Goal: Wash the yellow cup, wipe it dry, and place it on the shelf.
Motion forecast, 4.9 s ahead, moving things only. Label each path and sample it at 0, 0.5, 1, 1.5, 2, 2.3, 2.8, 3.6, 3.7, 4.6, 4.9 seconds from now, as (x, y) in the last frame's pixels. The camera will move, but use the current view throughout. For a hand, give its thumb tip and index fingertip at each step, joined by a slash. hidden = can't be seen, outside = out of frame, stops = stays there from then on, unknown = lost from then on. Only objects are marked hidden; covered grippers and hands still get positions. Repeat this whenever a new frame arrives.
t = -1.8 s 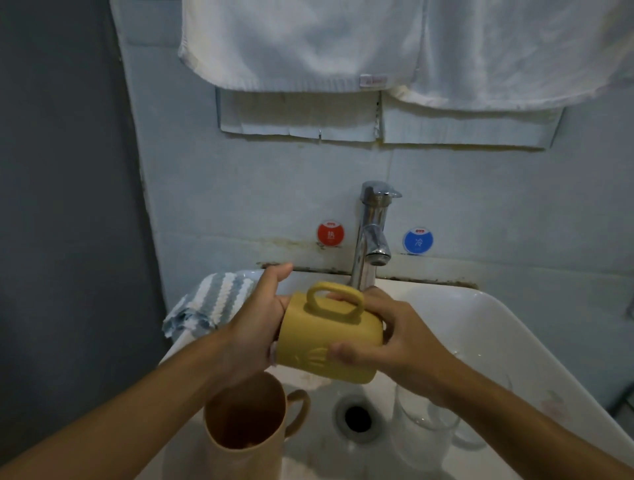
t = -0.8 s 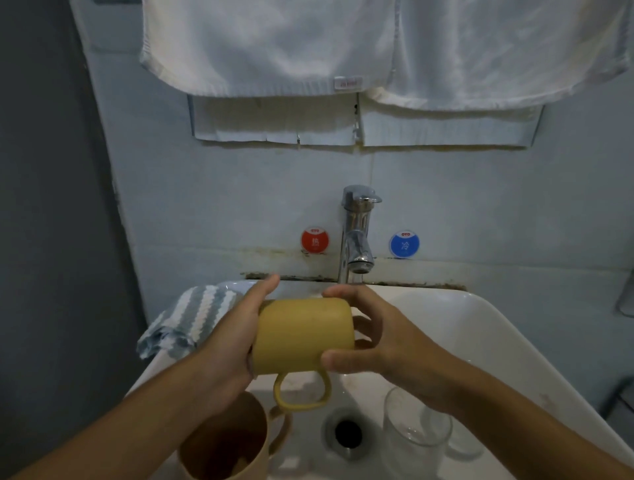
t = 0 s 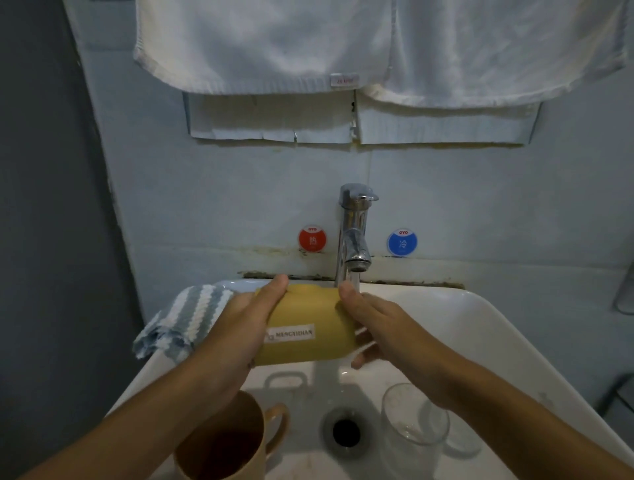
yellow cup: (306, 325) (307, 326) (299, 332) (326, 320) (349, 323) (334, 319) (303, 339) (279, 395) (281, 393) (312, 408) (312, 408)
pink and white striped cloth: hidden hidden hidden (263, 299) (320, 296) (286, 312) (276, 291) (270, 269) (270, 267) (279, 273) (279, 272)
left hand: (285, 270)/(292, 286) (286, 274)/(301, 299) (262, 273)/(300, 312) (263, 257)/(262, 290) (325, 301)/(332, 299) (277, 246)/(294, 251) (257, 216)/(273, 217) (250, 195)/(262, 197) stops
right hand: (340, 291)/(325, 309) (337, 294)/(323, 305) (330, 329)/(324, 304) (344, 298)/(342, 307) (338, 293)/(333, 303) (342, 292)/(338, 305) (321, 344)/(318, 322) (318, 416)/(301, 334) (315, 415)/(300, 338) (346, 370)/(328, 330) (303, 302)/(295, 288)

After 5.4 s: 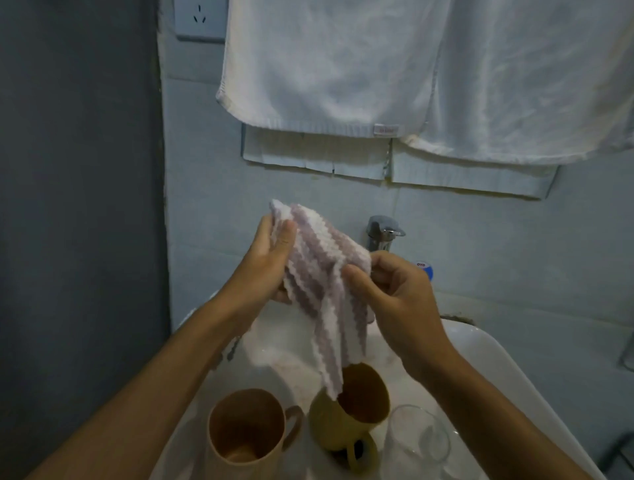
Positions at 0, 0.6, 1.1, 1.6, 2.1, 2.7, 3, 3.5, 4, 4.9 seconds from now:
yellow cup: (349, 409) (349, 409) (349, 409) (349, 409) (349, 409) (338, 394) (344, 369) (339, 362) (334, 341) (332, 330)
pink and white striped cloth: (324, 280) (334, 290) (327, 287) (326, 299) (316, 291) (299, 310) (302, 313) (299, 355) (296, 357) (293, 355)
left hand: (295, 220)/(298, 213) (291, 255)/(310, 238) (309, 254)/(302, 256) (316, 253)/(342, 271) (317, 272)/(323, 274) (295, 276)/(298, 282) (299, 280)/(293, 286) (340, 291)/(348, 316) (344, 304)/(336, 310) (325, 273)/(323, 305)
right hand: (348, 270)/(340, 262) (347, 259)/(366, 243) (340, 256)/(352, 253) (338, 232)/(348, 235) (356, 256)/(369, 271) (323, 407)/(332, 338) (323, 375)/(348, 296) (329, 335)/(362, 303) (340, 325)/(352, 310) (331, 343)/(341, 319)

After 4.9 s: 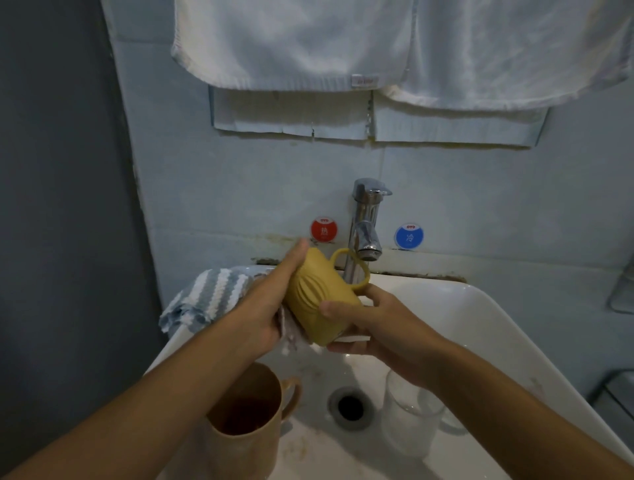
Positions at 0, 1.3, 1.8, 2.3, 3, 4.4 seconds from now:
yellow cup: (321, 296) (307, 295) (324, 282) (319, 278) (308, 276) (311, 279)
pink and white striped cloth: (286, 327) (273, 333) (269, 298) (290, 338) (274, 323) (276, 313)
left hand: (311, 240)/(313, 275) (297, 247)/(293, 279) (254, 271)/(266, 272) (284, 286)/(301, 294) (276, 275)/(300, 283) (287, 259)/(279, 275)
right hand: (322, 310)/(332, 287) (318, 313)/(337, 284) (324, 300)/(331, 292) (291, 307)/(332, 265) (283, 307)/(331, 248) (291, 319)/(326, 254)

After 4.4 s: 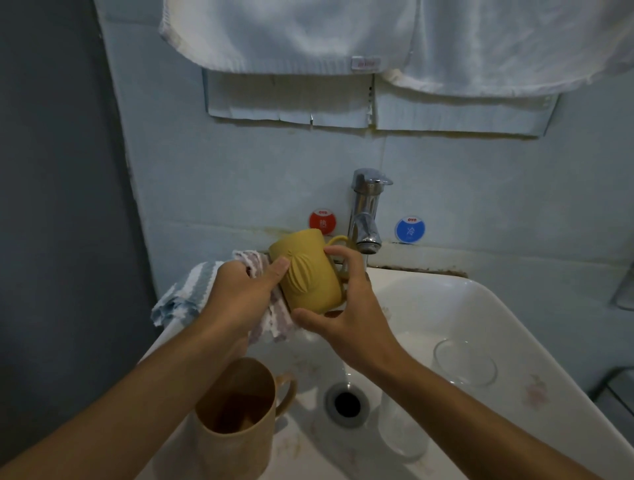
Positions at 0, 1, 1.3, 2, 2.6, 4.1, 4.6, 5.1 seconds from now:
yellow cup: (307, 272) (326, 285) (317, 295) (300, 311) (298, 320) hidden hidden hidden
pink and white striped cloth: (271, 307) (263, 269) (199, 286) (163, 372) (172, 374) hidden hidden hidden
left hand: (283, 251)/(275, 268) (253, 235)/(247, 240) (201, 250)/(200, 252) (159, 327)/(111, 319) (165, 336)/(147, 342) unknown
right hand: (286, 313)/(323, 246) (311, 303)/(334, 267) (305, 316)/(320, 279) (294, 341)/(305, 283) (302, 378)/(299, 284) unknown

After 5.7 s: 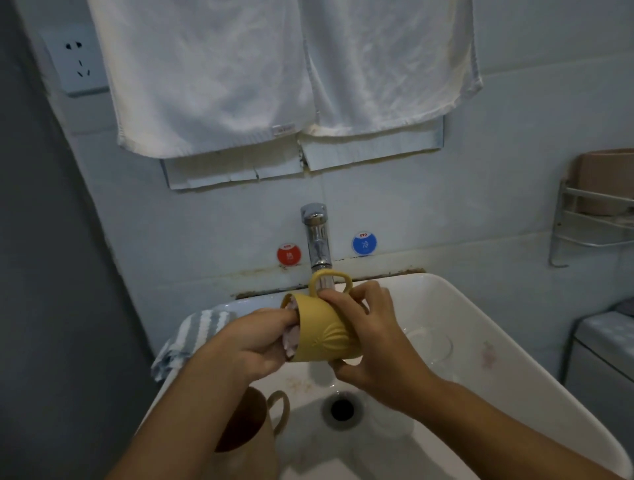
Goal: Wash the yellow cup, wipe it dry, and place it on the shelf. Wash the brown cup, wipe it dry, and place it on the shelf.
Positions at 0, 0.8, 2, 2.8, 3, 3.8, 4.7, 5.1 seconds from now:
yellow cup: (324, 328) (318, 330) (309, 335) (580, 265) outside outside outside outside
pink and white striped cloth: (291, 332) (281, 307) (168, 416) (154, 417) stops
left hand: (310, 311)/(322, 320) (281, 304)/(289, 306) (169, 394)/(138, 427) (475, 301)/(477, 315) (521, 296)/(520, 304) (544, 313)/(544, 314) (540, 293)/(536, 301) (497, 278)/(494, 282)
right hand: (319, 367)/(318, 293) (316, 372)/(315, 289) (319, 383)/(315, 297) (555, 310)/(576, 252) outside outside outside (499, 280)/(498, 278)

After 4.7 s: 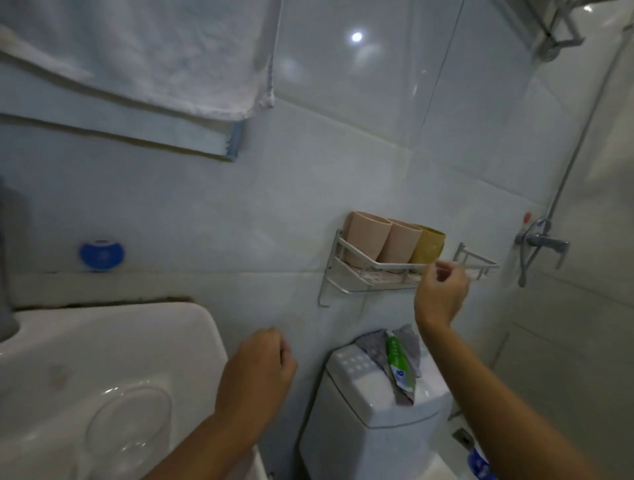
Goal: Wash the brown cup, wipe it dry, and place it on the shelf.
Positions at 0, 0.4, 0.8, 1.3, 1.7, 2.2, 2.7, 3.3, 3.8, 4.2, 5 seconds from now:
left hand: (289, 342)/(285, 349) (235, 333)/(234, 336) outside outside outside outside outside outside outside outside outside
right hand: (431, 265)/(436, 263) (243, 332)/(239, 331) outside outside (45, 314)/(44, 327) outside outside outside outside outside/(21, 327) outside

